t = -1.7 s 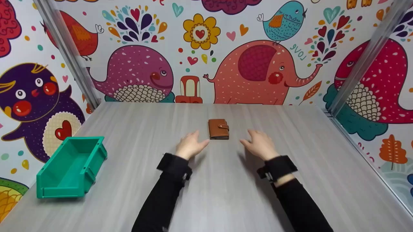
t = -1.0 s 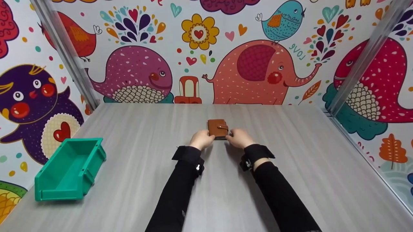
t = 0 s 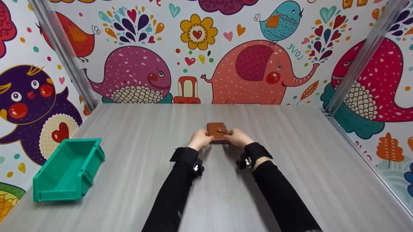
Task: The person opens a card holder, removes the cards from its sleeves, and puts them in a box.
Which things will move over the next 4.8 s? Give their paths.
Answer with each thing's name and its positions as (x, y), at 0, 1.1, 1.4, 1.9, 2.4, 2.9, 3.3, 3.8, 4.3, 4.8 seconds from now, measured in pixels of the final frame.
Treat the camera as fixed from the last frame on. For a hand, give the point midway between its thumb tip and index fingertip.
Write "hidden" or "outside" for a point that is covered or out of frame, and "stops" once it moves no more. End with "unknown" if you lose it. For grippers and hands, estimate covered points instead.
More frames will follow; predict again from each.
brown leather card holder: (217, 133) (220, 153) (220, 157) stops
left hand: (212, 140) (214, 166) (214, 170) (213, 172) (208, 170) stops
right hand: (225, 141) (231, 162) (231, 166) (232, 169) (234, 161) (226, 159) stops

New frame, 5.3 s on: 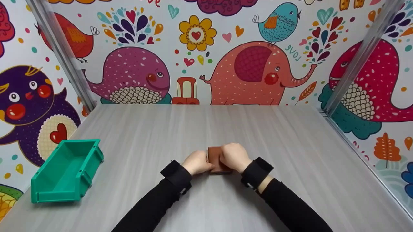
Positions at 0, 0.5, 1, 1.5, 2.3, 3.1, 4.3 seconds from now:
left hand: (209, 168) (209, 168) (209, 169) (210, 169) (206, 168) (221, 158) (213, 158)
right hand: (225, 158) (227, 157) (236, 155) (241, 157) (235, 149) stops

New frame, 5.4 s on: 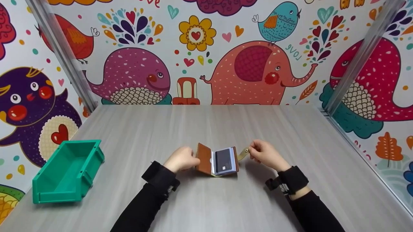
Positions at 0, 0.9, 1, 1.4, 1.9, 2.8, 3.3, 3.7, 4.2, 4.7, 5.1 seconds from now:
left hand: (192, 164) (190, 169) (190, 170) (191, 171) (190, 173) (190, 172) (190, 172) (190, 172) (190, 172) stops
right hand: (249, 154) (255, 161) (255, 162) (255, 163) (255, 164) (240, 155) (233, 160) stops

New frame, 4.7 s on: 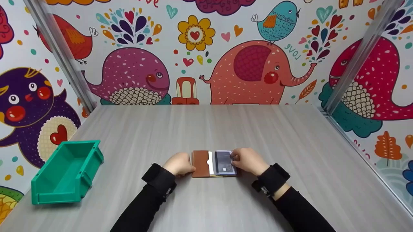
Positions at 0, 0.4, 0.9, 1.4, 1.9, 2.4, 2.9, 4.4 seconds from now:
left hand: (190, 172) (192, 169) (203, 165) (208, 166) (210, 169) (212, 169) (215, 169) (215, 169)

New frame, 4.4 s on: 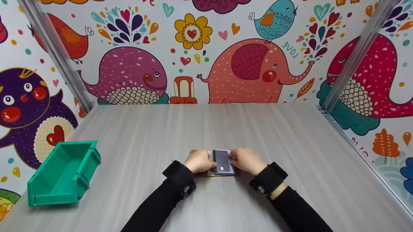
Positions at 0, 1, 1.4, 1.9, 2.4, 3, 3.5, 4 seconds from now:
black chip card: (221, 161) (214, 160) (211, 160) (208, 158) (200, 155) (171, 149) (143, 147) (112, 143)
left hand: (213, 168) (204, 168) (201, 166) (196, 165) (188, 161) (159, 157) (131, 156) (99, 155)

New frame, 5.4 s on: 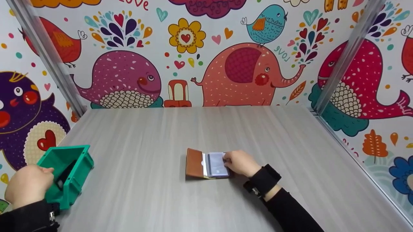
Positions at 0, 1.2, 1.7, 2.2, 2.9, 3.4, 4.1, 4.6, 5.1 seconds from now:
black chip card: (65, 175) hidden (60, 186) stops
left hand: (48, 179) (93, 161) (155, 164) (186, 168) (187, 171) stops

